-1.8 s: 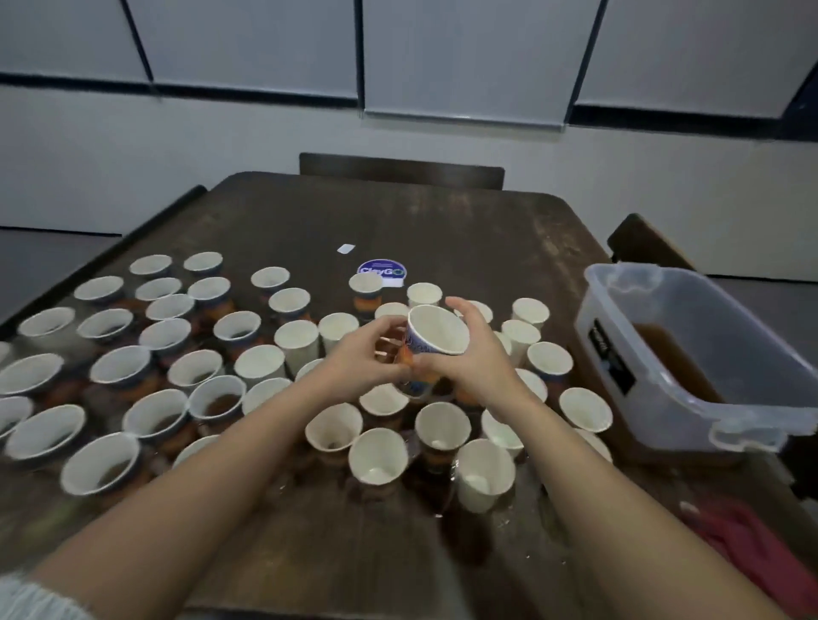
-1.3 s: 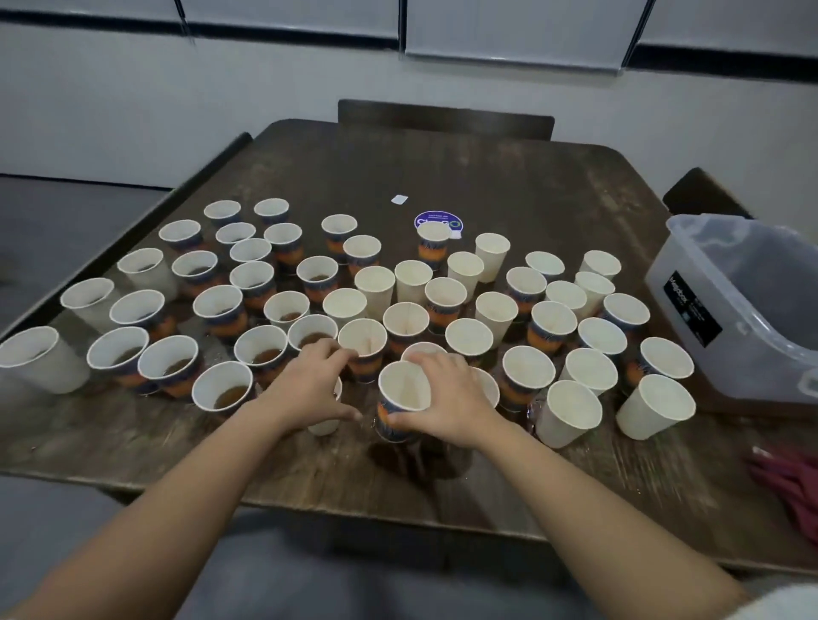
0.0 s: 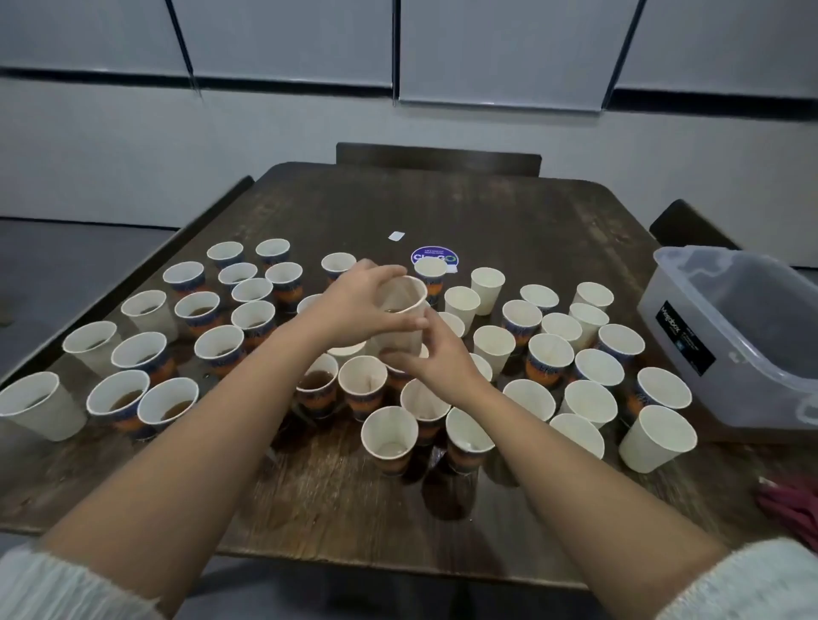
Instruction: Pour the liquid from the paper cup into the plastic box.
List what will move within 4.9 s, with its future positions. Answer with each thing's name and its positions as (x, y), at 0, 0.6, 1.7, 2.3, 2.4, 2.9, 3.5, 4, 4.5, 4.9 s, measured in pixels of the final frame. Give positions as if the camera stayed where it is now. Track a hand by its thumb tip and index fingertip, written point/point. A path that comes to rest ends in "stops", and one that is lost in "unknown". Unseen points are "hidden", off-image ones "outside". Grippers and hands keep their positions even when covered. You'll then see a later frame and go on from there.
white paper cup: (397, 316) (743, 263) outside outside outside outside outside outside outside (698, 246)
left hand: (425, 318)/(410, 266) (708, 233)/(682, 220) (728, 315)/(705, 295) (721, 315)/(702, 296) (720, 315)/(703, 295) (720, 315)/(703, 295) (719, 316)/(702, 296) (718, 316)/(701, 296) (730, 316)/(704, 295) (694, 246)/(647, 220)
right hand: (380, 356)/(397, 318) (676, 292)/(711, 261) (804, 340)/outside (795, 343)/outside (795, 342)/outside (796, 343)/outside (794, 343)/outside (789, 344)/outside (796, 335)/outside (673, 271)/(696, 248)

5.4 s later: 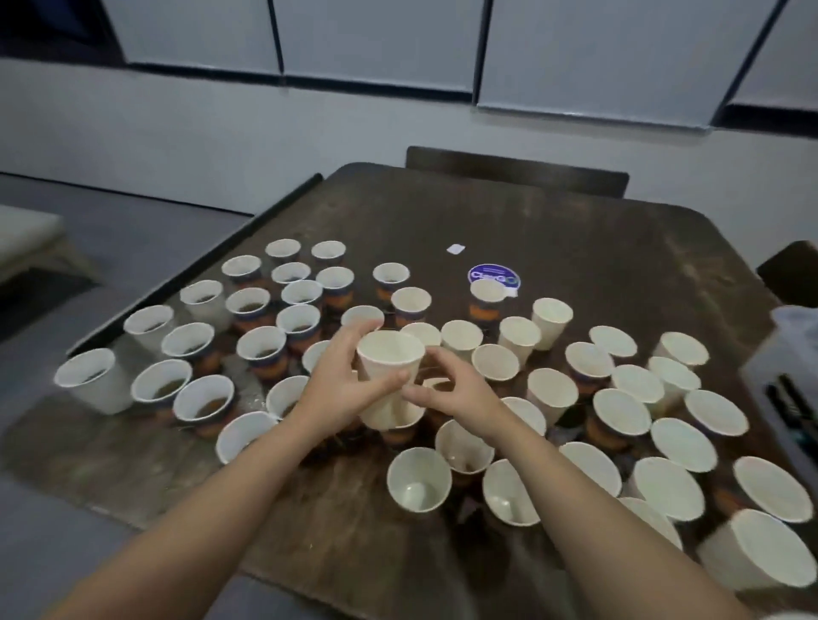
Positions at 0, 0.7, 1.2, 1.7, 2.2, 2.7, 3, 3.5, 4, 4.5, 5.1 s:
white paper cup: (390, 373) (327, 447) (313, 448) (304, 455) (304, 455) (304, 455) hidden hidden hidden hidden hidden
blue and orange paper cup: (394, 404) (335, 398) (339, 399) (347, 402) (348, 392) (436, 314) (625, 307) outside outside outside outside
left hand: (414, 374)/(386, 317) (332, 487)/(324, 429) (332, 472)/(323, 407) (339, 382)/(335, 375) (339, 365)/(333, 377) (415, 284)/(413, 296) (591, 262)/(581, 280) outside outside outside outside
right hand: (397, 389)/(403, 356) (344, 421)/(354, 363) (338, 412)/(361, 364) (346, 417)/(366, 370) (345, 407)/(368, 362) (411, 341)/(433, 301) (573, 323)/(600, 288) outside outside outside outside

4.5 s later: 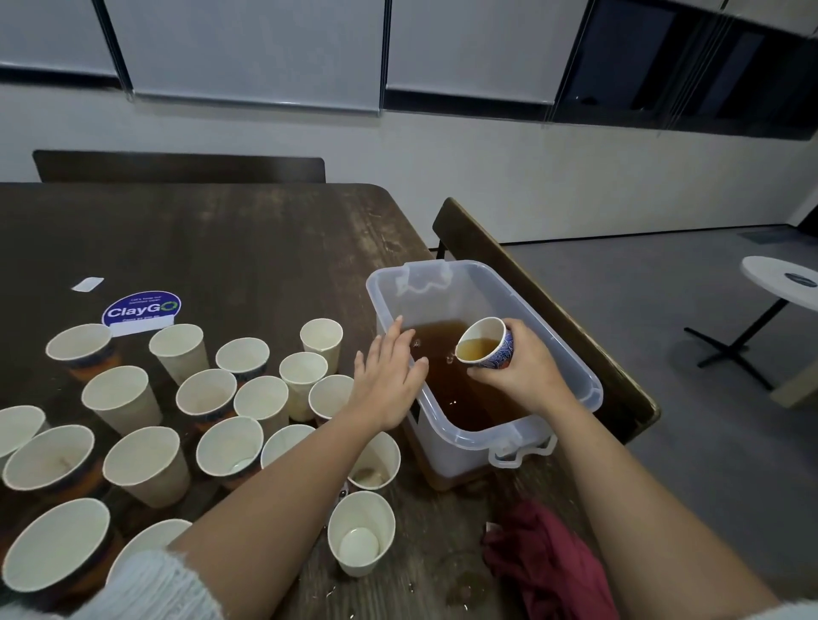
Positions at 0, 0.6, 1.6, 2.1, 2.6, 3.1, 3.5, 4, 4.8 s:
blue and orange paper cup: (486, 345) (482, 348) (479, 350) (480, 352) (477, 353) (477, 354) (478, 355) (480, 354) (343, 329)
left hand: (419, 355)/(414, 327) (418, 354)/(413, 328) (417, 353)/(413, 328) (418, 353)/(413, 329) (418, 353)/(413, 329) (418, 353)/(413, 329) (418, 353)/(413, 329) (418, 353)/(413, 331) (299, 282)/(315, 273)
right hand: (464, 373)/(489, 325) (462, 375)/(488, 324) (463, 378)/(486, 326) (466, 377)/(487, 325) (461, 379)/(485, 325) (462, 378)/(485, 324) (467, 379)/(484, 321) (473, 371)/(481, 317) (309, 311)/(348, 282)

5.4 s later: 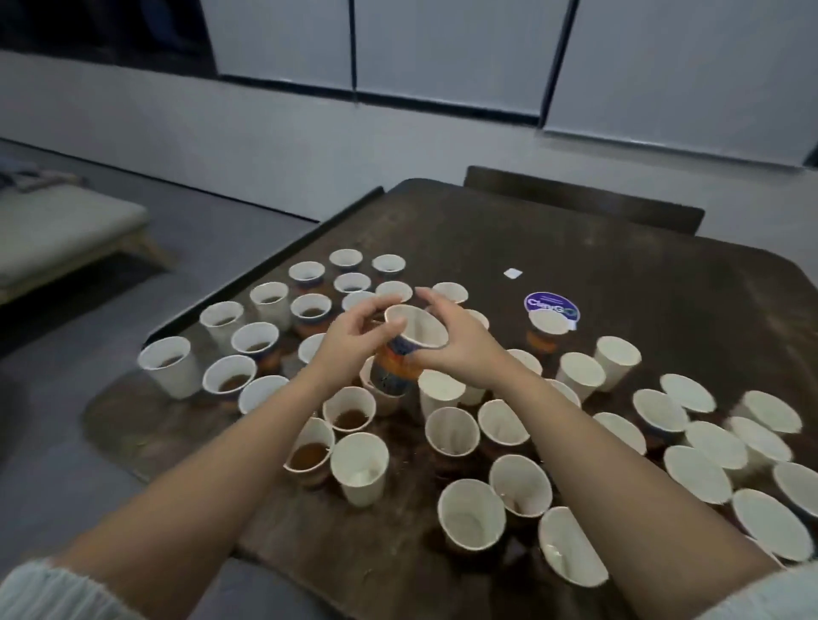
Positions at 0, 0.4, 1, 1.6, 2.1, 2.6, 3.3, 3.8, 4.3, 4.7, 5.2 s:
blue and orange paper cup: (405, 348) (388, 391) (389, 420) stops
blue and orange paper cup: (308, 453) (308, 453) (309, 450) (345, 359) (717, 361) outside outside outside outside stops
left hand: (408, 318)/(406, 299) (330, 453)/(324, 378) (318, 475)/(323, 420) (352, 363)/(360, 318) (805, 355)/(772, 278) outside outside stops
right hand: (400, 353)/(414, 286) (384, 403)/(390, 350) (377, 446)/(389, 386) (375, 392)/(388, 341) (663, 383)/(692, 350) outside outside outside outside outside outside

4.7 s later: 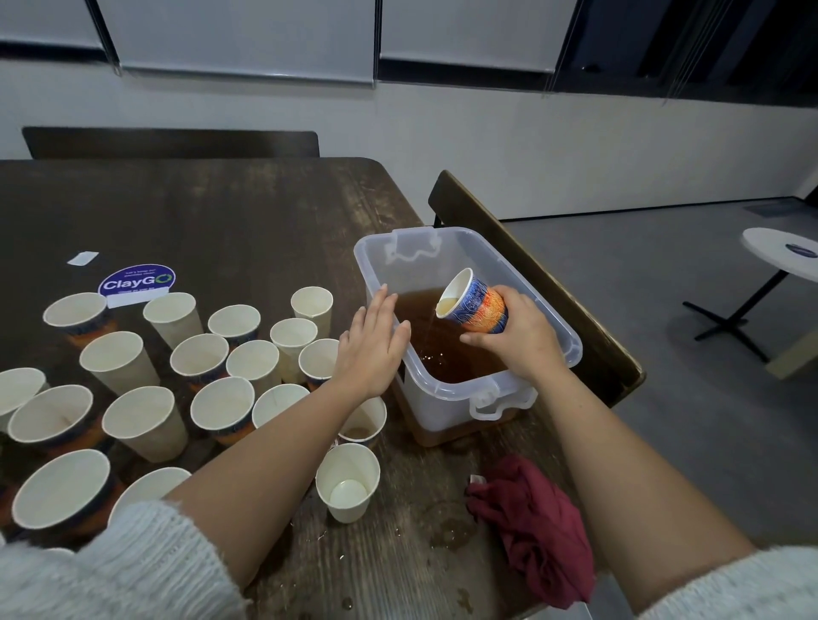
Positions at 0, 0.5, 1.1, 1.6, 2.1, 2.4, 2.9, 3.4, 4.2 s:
blue and orange paper cup: (473, 302) (473, 303) (474, 306) (473, 308) (472, 315) (473, 316) (473, 307) (250, 246) outside
left hand: (403, 318)/(394, 291) (404, 319)/(395, 290) (405, 319)/(394, 291) (404, 319)/(394, 292) (405, 320)/(394, 291) (407, 318)/(394, 291) (408, 319)/(395, 289) (242, 215)/(229, 189) outside
right hand: (462, 331)/(487, 291) (462, 331)/(490, 289) (466, 334)/(492, 287) (466, 337)/(491, 288) (467, 342)/(491, 291) (474, 341)/(492, 287) (467, 334)/(496, 284) (232, 275)/(255, 250) outside

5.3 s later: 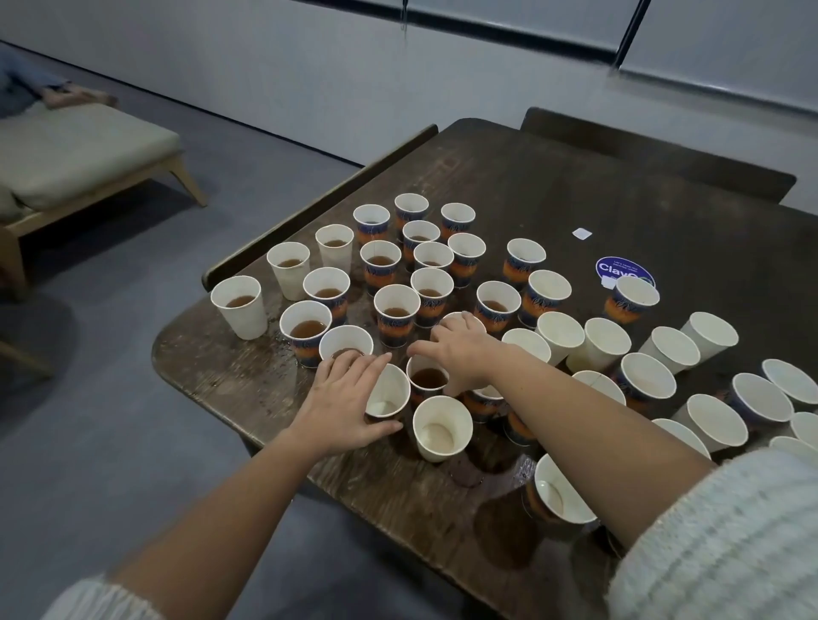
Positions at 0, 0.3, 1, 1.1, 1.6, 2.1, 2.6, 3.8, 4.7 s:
blue and orange paper cup: (428, 377) (432, 353) (645, 300) (727, 299) outside outside outside outside outside
left hand: (401, 422)/(384, 360) (414, 398)/(392, 349) (628, 346)/(610, 292) (702, 347)/(684, 286) outside outside outside outside outside
right hand: (436, 393)/(407, 345) (437, 365)/(416, 317) (628, 304)/(649, 232) (707, 300)/(757, 227) outside outside outside outside outside

